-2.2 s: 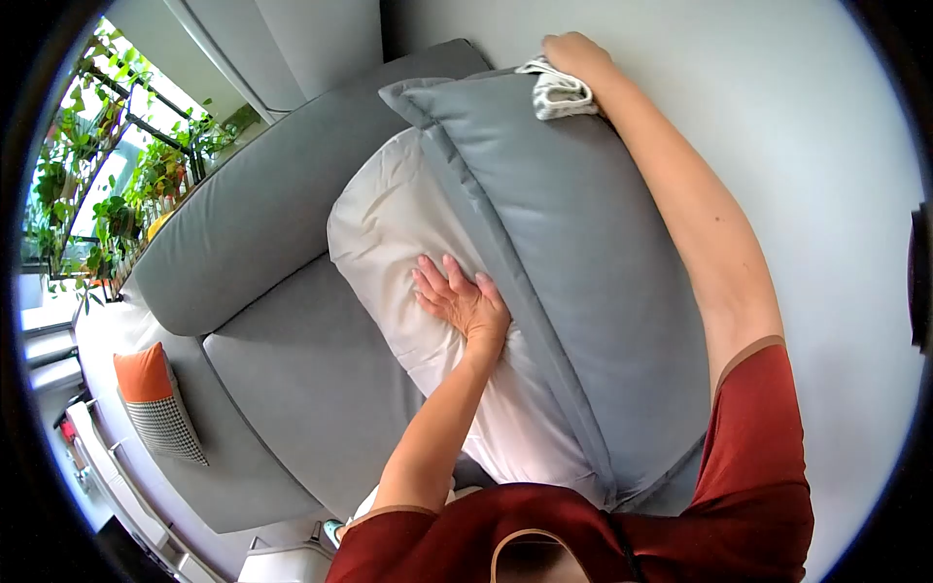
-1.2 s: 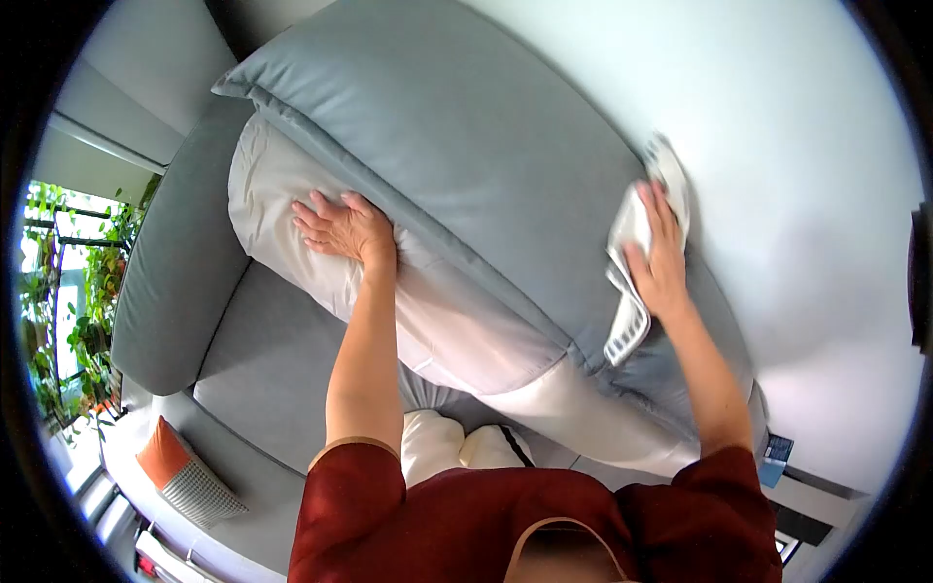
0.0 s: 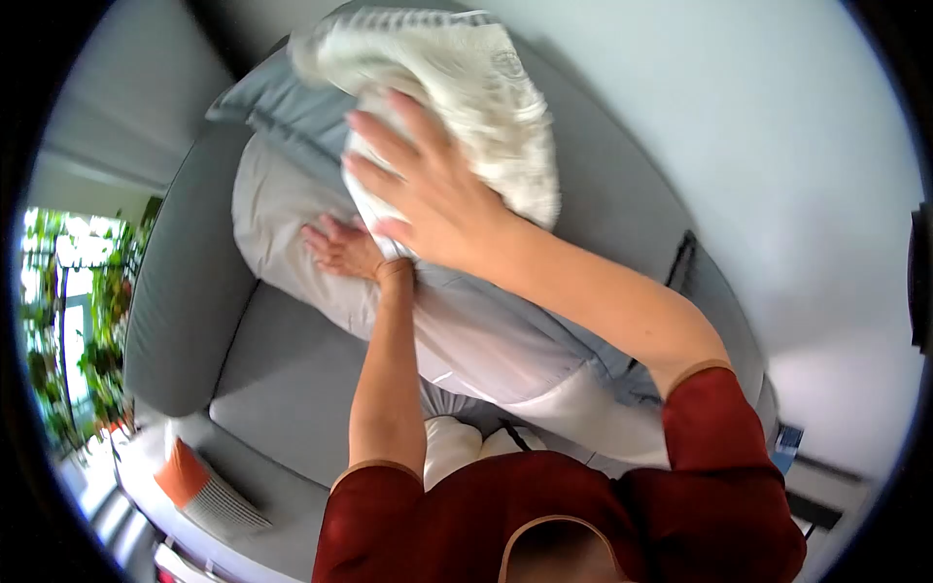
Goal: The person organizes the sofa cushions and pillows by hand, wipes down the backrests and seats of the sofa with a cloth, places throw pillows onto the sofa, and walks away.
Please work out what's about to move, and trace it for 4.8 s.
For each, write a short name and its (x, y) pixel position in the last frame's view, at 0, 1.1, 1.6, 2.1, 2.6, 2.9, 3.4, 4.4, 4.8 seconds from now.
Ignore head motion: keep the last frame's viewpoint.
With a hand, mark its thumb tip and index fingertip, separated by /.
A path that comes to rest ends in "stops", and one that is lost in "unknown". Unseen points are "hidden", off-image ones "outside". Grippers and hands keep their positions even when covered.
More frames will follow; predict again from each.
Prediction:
white cloth with gray stripes: (445, 109) (658, 170) (647, 201) (492, 454) (568, 580) outside outside outside outside
left hand: (360, 211)/(327, 214) (358, 218)/(329, 220) (382, 218)/(354, 210) (547, 381)/(543, 357) (595, 545)/(589, 539) outside outside outside outside
right hand: (383, 223)/(352, 163) (667, 192)/(657, 166) (626, 225)/(633, 203) (527, 434)/(524, 418) outside outside outside outside outside

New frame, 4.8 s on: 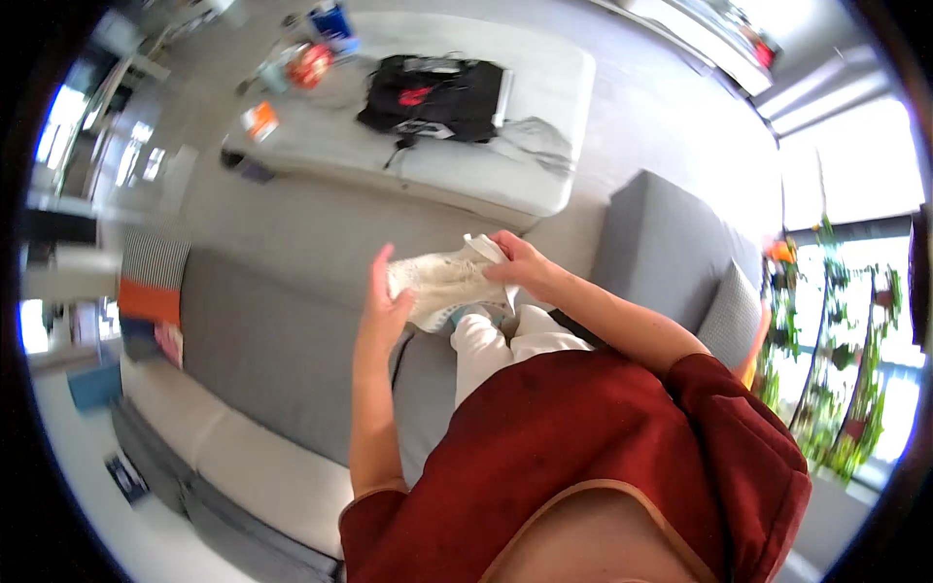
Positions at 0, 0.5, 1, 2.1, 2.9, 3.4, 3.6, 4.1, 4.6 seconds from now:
white cloth with gray stripes: (449, 283) (610, 216) (718, 242) hidden (727, 245) (591, 252) (574, 289) (684, 372) (637, 324)
orange and houndstooth throw pillow: (736, 321) (736, 321) (736, 321) (742, 323) (752, 301) (751, 310) (721, 345) (694, 370) (700, 486)
left hand: (410, 294)/(391, 251) (544, 161)/(569, 143) (692, 200)/(697, 203) (571, 355)/(559, 356) (721, 249)/(719, 242) (609, 260)/(606, 256) (599, 285)/(593, 280) (663, 369)/(673, 367) (640, 321)/(635, 318)
right hand: (489, 264)/(483, 244) (642, 266)/(639, 251) (730, 280)/(730, 273) (719, 350)/(704, 346) (726, 340)/(722, 335) (730, 367)/(731, 360) (721, 397)/(719, 393) (687, 414)/(683, 412) (674, 547)/(676, 542)

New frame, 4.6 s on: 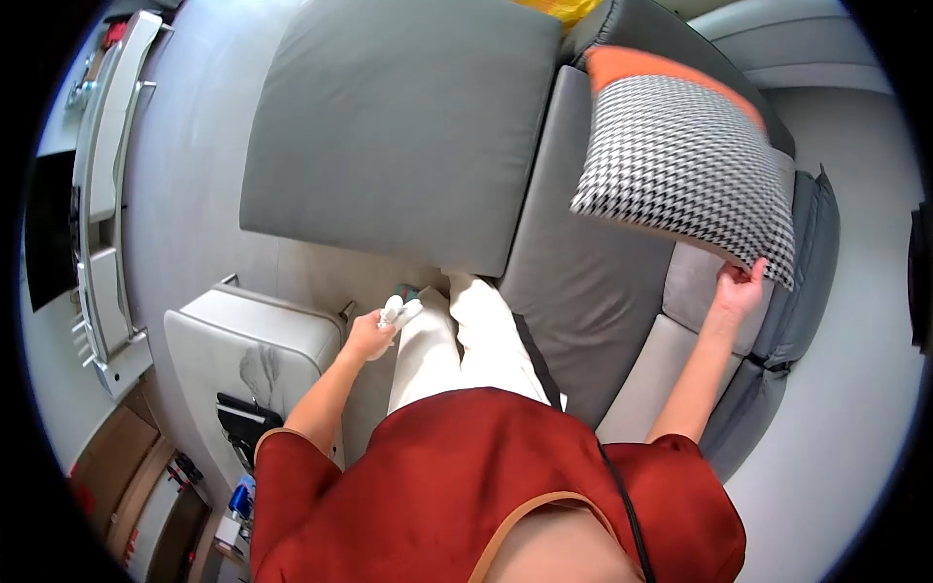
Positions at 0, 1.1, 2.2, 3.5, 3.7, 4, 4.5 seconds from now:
white cloth with gray stripes: (395, 315) (371, 347) (401, 286) (496, 192) (505, 185) (492, 202) (490, 204)
orange and houndstooth throw pillow: (682, 157) (705, 187) (722, 214) (632, 141) (644, 143) (672, 148) (717, 202)
left hand: (389, 323)/(389, 310) (355, 347)/(356, 343) (393, 288)/(393, 285) (493, 188)/(484, 172) (494, 207)/(495, 184) (487, 207)/(486, 188) (488, 206)/(487, 189)
right hand: (759, 258)/(754, 244) (760, 217)/(786, 225) (744, 280)/(743, 294) (568, 194)/(573, 169) (590, 185)/(582, 173) (677, 195)/(675, 182) (744, 270)/(755, 272)

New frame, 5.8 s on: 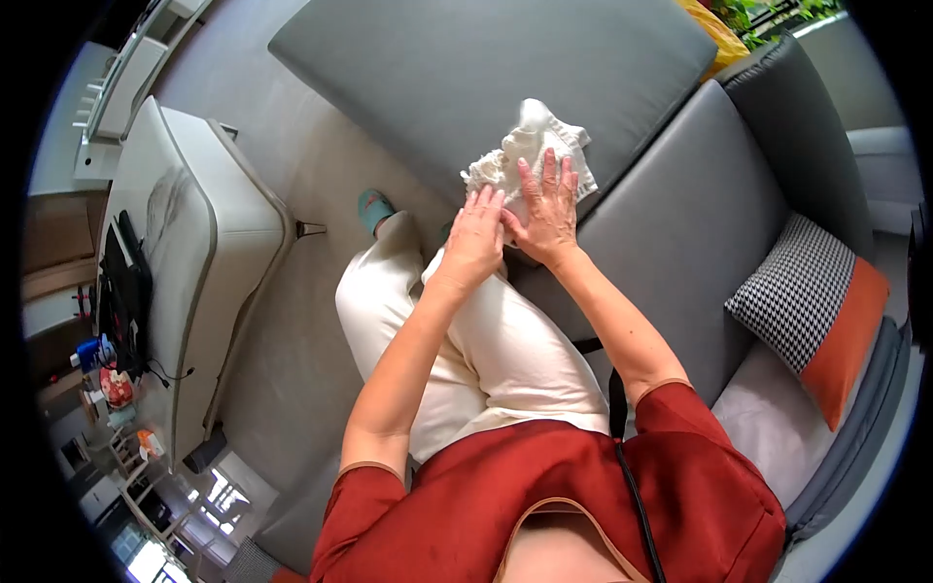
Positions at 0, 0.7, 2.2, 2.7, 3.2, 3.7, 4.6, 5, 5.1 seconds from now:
white cloth with gray stripes: (534, 157) (531, 192) (300, 21) outside outside outside (665, 91) (685, 74) (698, 56)
left hand: (500, 220)/(497, 188) (373, 207)/(377, 197) (270, 57)/(277, 66) (305, 11)/(312, 31) (301, 26)/(312, 38) outside outside outside outside
right hand: (506, 208)/(528, 157) (505, 244)/(509, 206) (297, 36)/(292, 32) outside outside outside (627, 91)/(643, 98) (657, 67)/(676, 70) (678, 51)/(696, 52)

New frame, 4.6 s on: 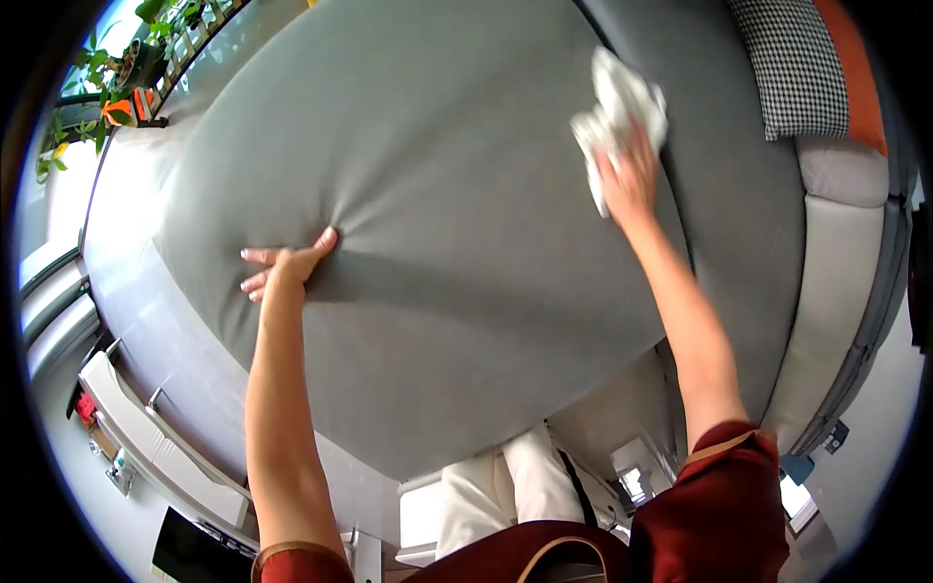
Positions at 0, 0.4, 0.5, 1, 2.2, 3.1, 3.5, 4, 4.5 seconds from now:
white cloth with gray stripes: (620, 120) (592, 58) outside (283, 51) (528, 155) (245, 359) (372, 430) (162, 199) (169, 240)
left hand: (336, 237)/(245, 264) (346, 244)/(251, 266) (347, 244)/(254, 265) (352, 248)/(259, 270) (268, 327)/(232, 297) (237, 410)/(239, 398) (211, 409)/(212, 401) (162, 324)/(167, 319) (148, 257)/(152, 247)
right hand: (618, 185)/(625, 163) (570, 94)/(574, 62) (524, 24)/outside (274, 76)/(269, 48) (495, 177)/(506, 155) (264, 385)/(259, 371) (370, 452)/(363, 451) (167, 237)/(161, 227) (166, 270)/(168, 267)

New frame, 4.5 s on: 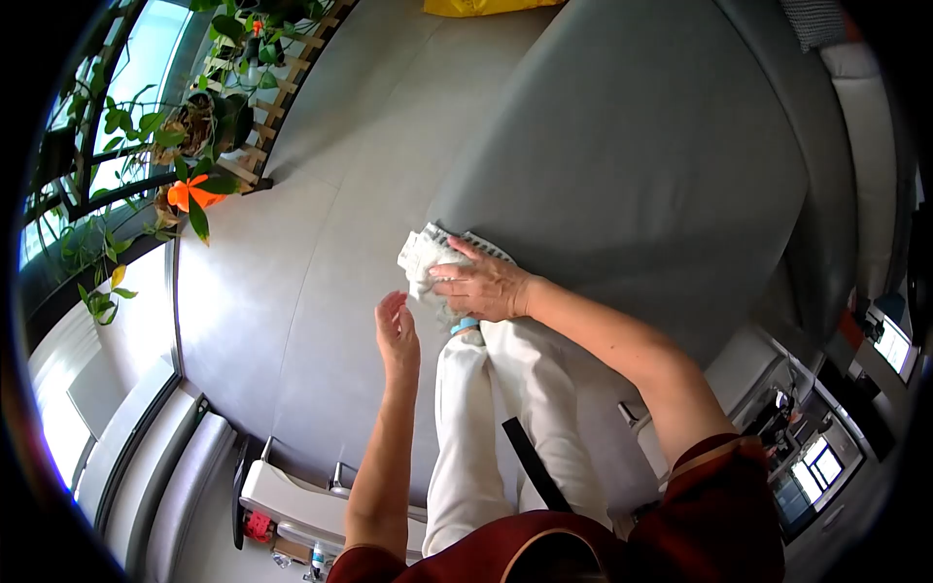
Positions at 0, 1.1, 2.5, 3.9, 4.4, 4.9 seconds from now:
white cloth with gray stripes: (449, 265) outside (621, 165) (654, 483) (712, 452) (732, 527)
left hand: (405, 304)/(402, 291) (581, 117)/(493, 81) (520, 61)/(501, 80) (572, 386)/(570, 373) (629, 375)/(615, 363) unknown
right hand: (461, 300)/(463, 296) outside (624, 197)/(633, 181) (665, 479)/(662, 481) (717, 461)/(715, 454) (721, 541)/(731, 533)

